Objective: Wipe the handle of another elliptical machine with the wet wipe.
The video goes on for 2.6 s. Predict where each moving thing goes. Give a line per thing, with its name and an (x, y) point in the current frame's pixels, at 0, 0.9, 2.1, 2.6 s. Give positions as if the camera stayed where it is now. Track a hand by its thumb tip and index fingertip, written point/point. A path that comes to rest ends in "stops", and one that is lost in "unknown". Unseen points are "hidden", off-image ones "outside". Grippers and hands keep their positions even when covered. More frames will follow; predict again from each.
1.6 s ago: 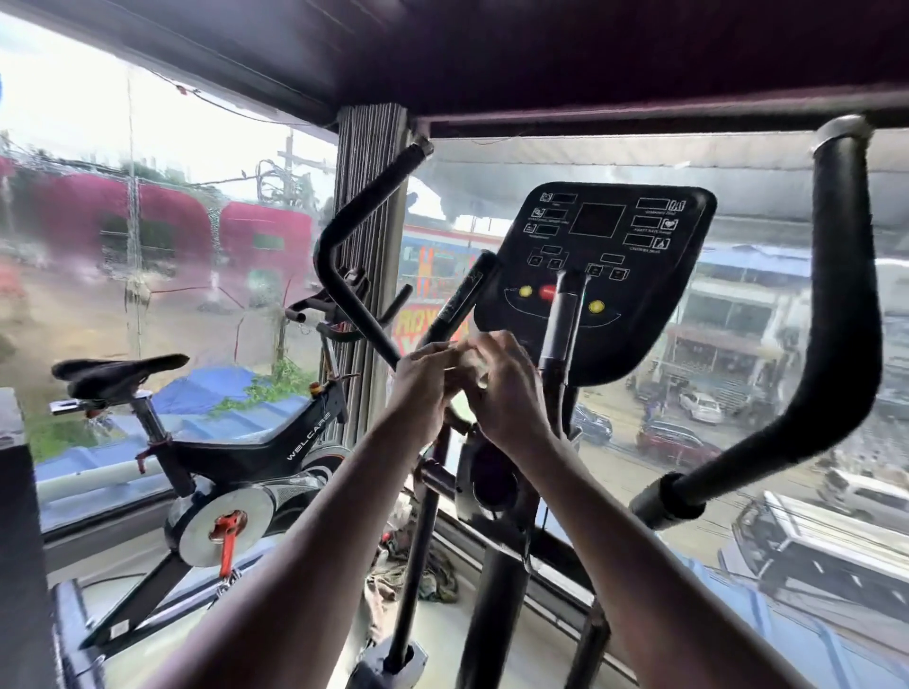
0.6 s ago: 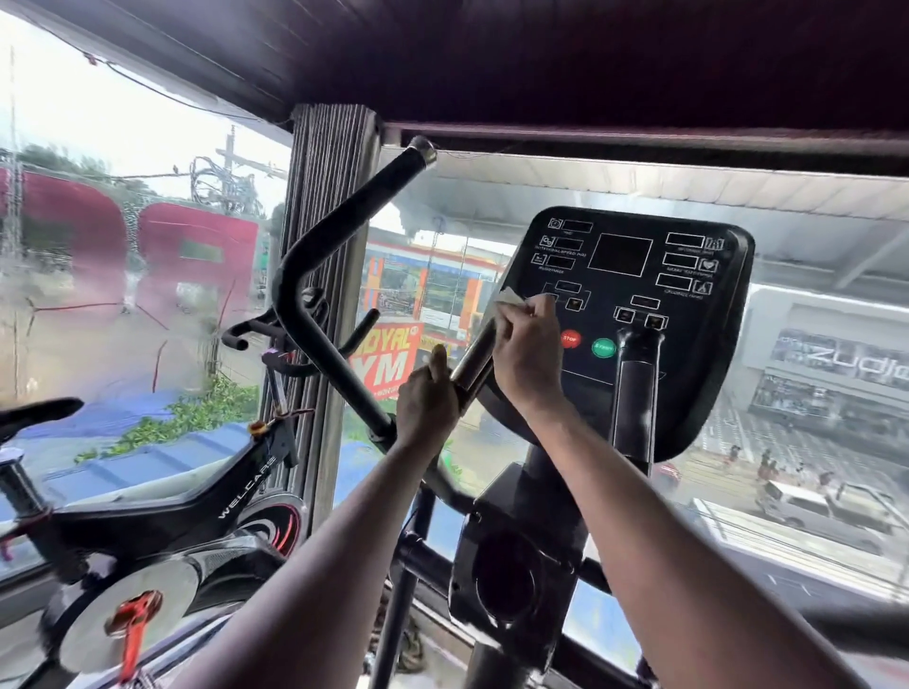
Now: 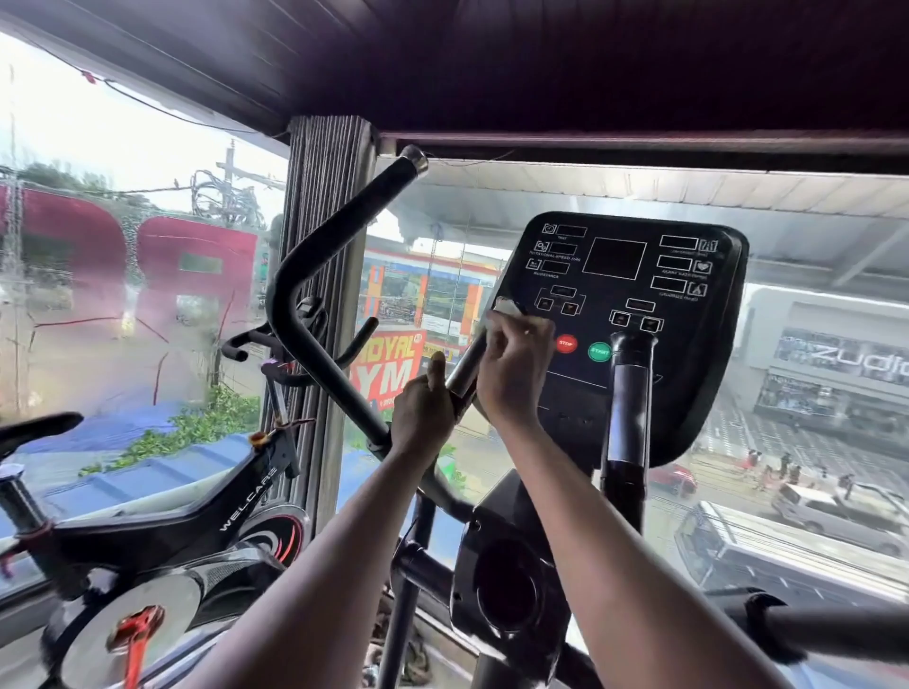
white wet wipe: (506, 308) (476, 359) (451, 461) (439, 475)
left hand: (435, 352)/(451, 397) (423, 362)/(453, 389) (463, 406)/(452, 416) (466, 406)/(453, 418)
right hand: (500, 326)/(490, 317) (473, 370)/(471, 347) (434, 489)/(435, 458) (424, 518)/(451, 473)

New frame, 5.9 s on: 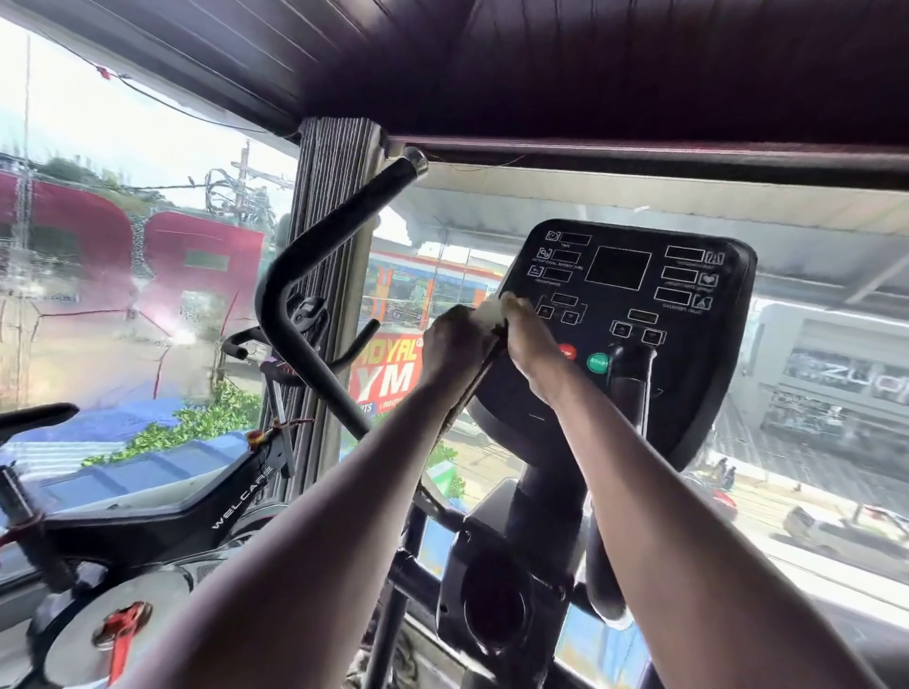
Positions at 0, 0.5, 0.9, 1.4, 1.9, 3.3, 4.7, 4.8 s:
white wet wipe: (490, 313) (497, 312) (496, 311) (493, 312) (492, 307) (402, 435) hidden hidden
right hand: (505, 286)/(483, 310) (502, 280)/(489, 318) (508, 289)/(498, 315) (503, 290)/(495, 313) (500, 284)/(493, 310) (413, 383)/(431, 349) (423, 379)/(439, 366) (426, 380)/(440, 366)

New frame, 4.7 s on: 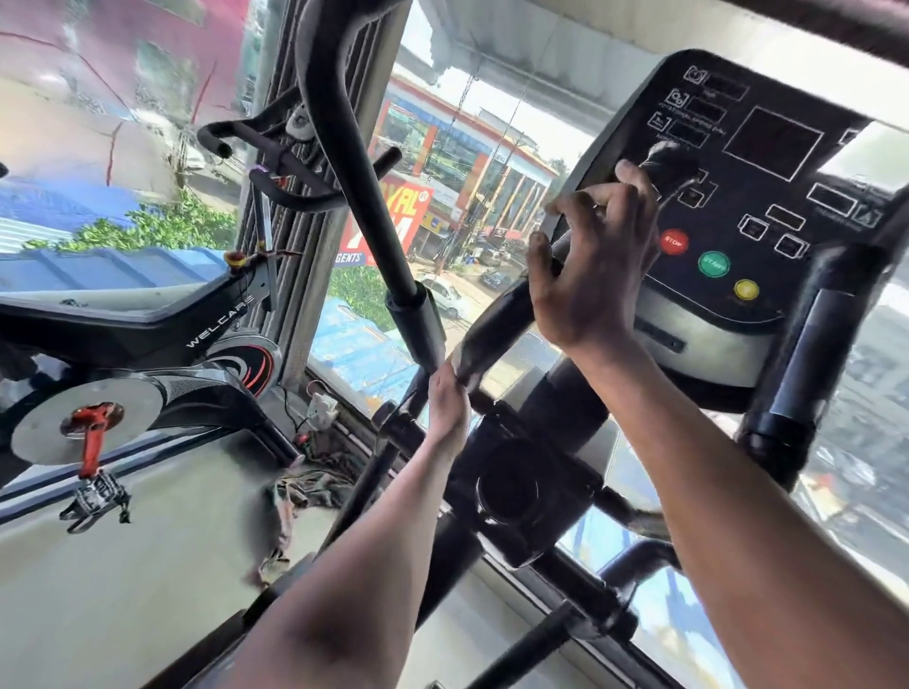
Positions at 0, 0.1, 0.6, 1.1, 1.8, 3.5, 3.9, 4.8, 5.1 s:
white wet wipe: hidden hidden (469, 318) (503, 345) (488, 356) hidden hidden hidden hidden
left hand: (459, 366)/(483, 366) (464, 368)/(485, 369) (478, 326)/(503, 328) (532, 320)/(509, 240) (499, 262)/(514, 311) unknown
right hand: (538, 229)/(553, 216) (542, 232)/(554, 217) (537, 220)/(545, 209) (516, 364)/(511, 358) (486, 383)/(474, 370) unknown

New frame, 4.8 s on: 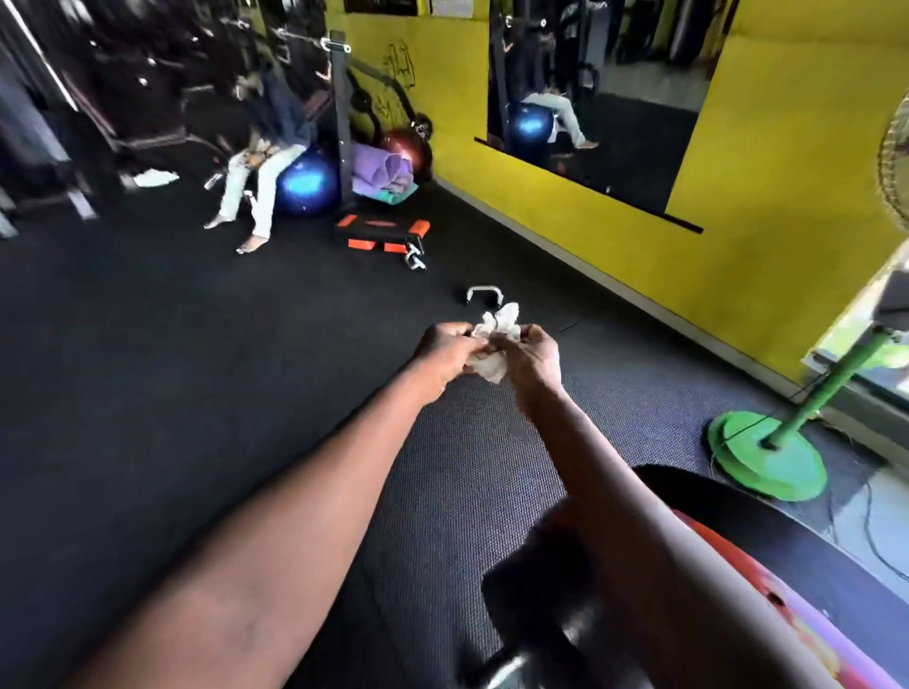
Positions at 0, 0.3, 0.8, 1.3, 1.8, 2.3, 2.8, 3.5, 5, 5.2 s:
white wet wipe: (494, 342) (551, 265) (641, 238) (892, 230) outside hidden hidden hidden hidden hidden
left hand: (488, 338)/(490, 334) (541, 267)/(548, 258) (645, 236)/(658, 233) outside outside unknown
right hand: (494, 327)/(504, 329) (546, 263)/(556, 262) (651, 234)/(653, 234) (900, 228)/(901, 227) outside unknown

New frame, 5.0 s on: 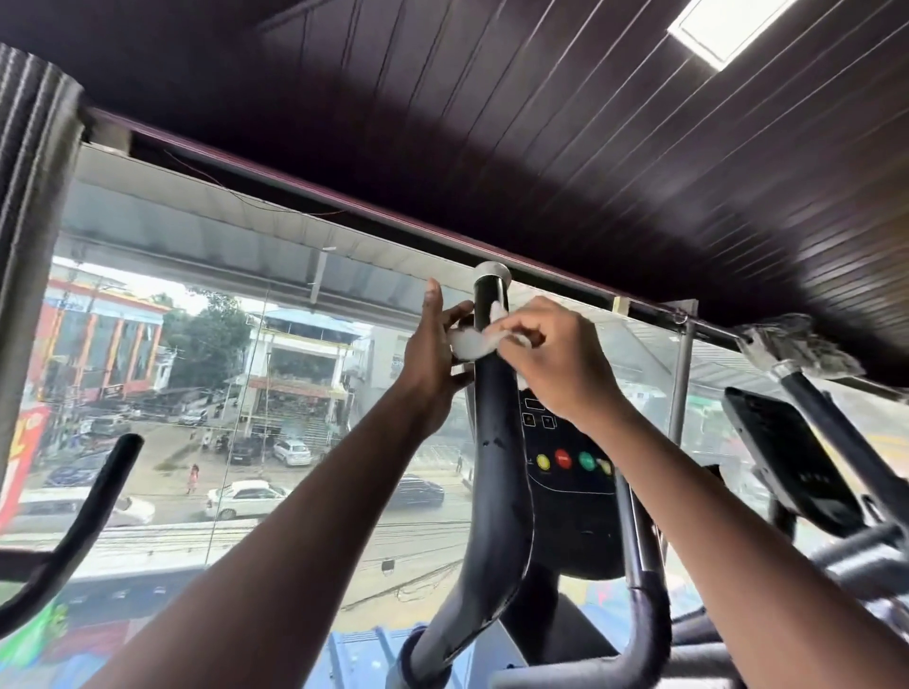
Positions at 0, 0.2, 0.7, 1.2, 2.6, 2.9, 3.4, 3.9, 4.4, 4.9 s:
white wet wipe: (481, 338) (502, 308) (466, 347) (466, 414) (462, 457) (493, 514) (441, 587) (437, 673) (441, 670) (480, 662)
left hand: (435, 282)/(481, 308) (444, 291)/(498, 316) (420, 299)/(488, 320) (417, 320)/(479, 336) (492, 455)/(506, 467) (455, 520)/(502, 543) (420, 532)/(475, 563) (438, 641)/(440, 643) (431, 629)/(436, 631) (415, 597)/(433, 604)
right hand: (501, 333)/(488, 324) (505, 317)/(497, 306) (484, 341)/(474, 351) (491, 418)/(473, 433) (502, 480)/(483, 451) (523, 521)/(515, 504) (492, 601)/(461, 578) (436, 670)/(448, 620) (432, 651)/(445, 647) (473, 654)/(486, 656)

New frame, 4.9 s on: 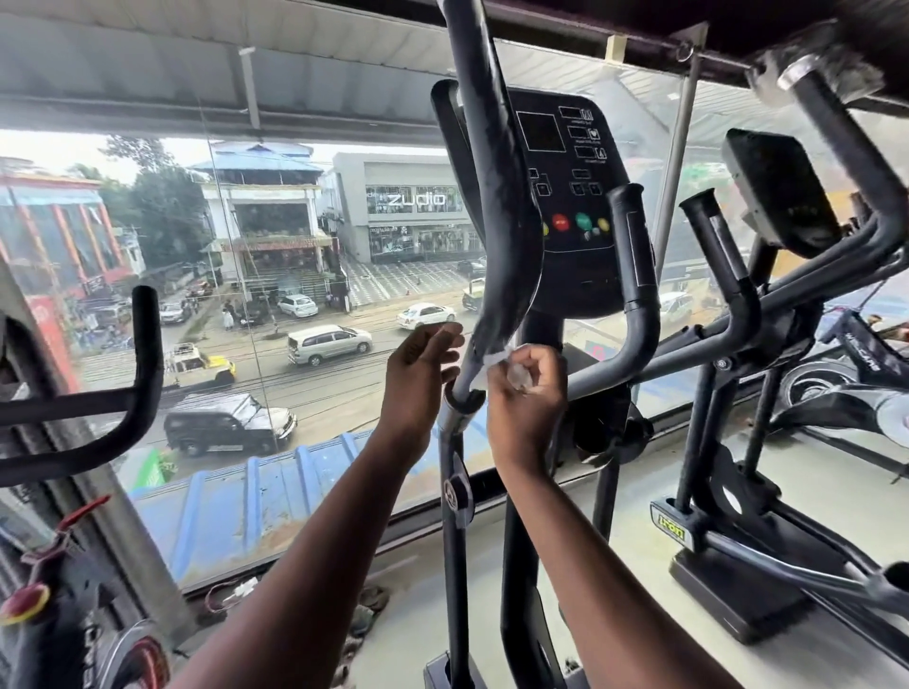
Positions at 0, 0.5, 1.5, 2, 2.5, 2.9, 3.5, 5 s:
white wet wipe: (508, 368) (464, 373) (467, 388) (461, 400) (417, 369) (416, 348) (472, 349) (494, 310)
left hand: (448, 335)/(464, 336) (447, 337)/(474, 347) (448, 349)/(471, 363) (438, 370)/(458, 380) (411, 380)/(419, 372) (408, 353)/(406, 348) (488, 356)/(481, 367) (511, 306)/(518, 338)
right hand: (502, 364)/(512, 363) (462, 382)/(484, 391) (463, 387)/(477, 391) (446, 389)/(458, 403) (418, 377)/(413, 380) (414, 358)/(415, 343) (471, 365)/(472, 342) (477, 337)/(495, 322)

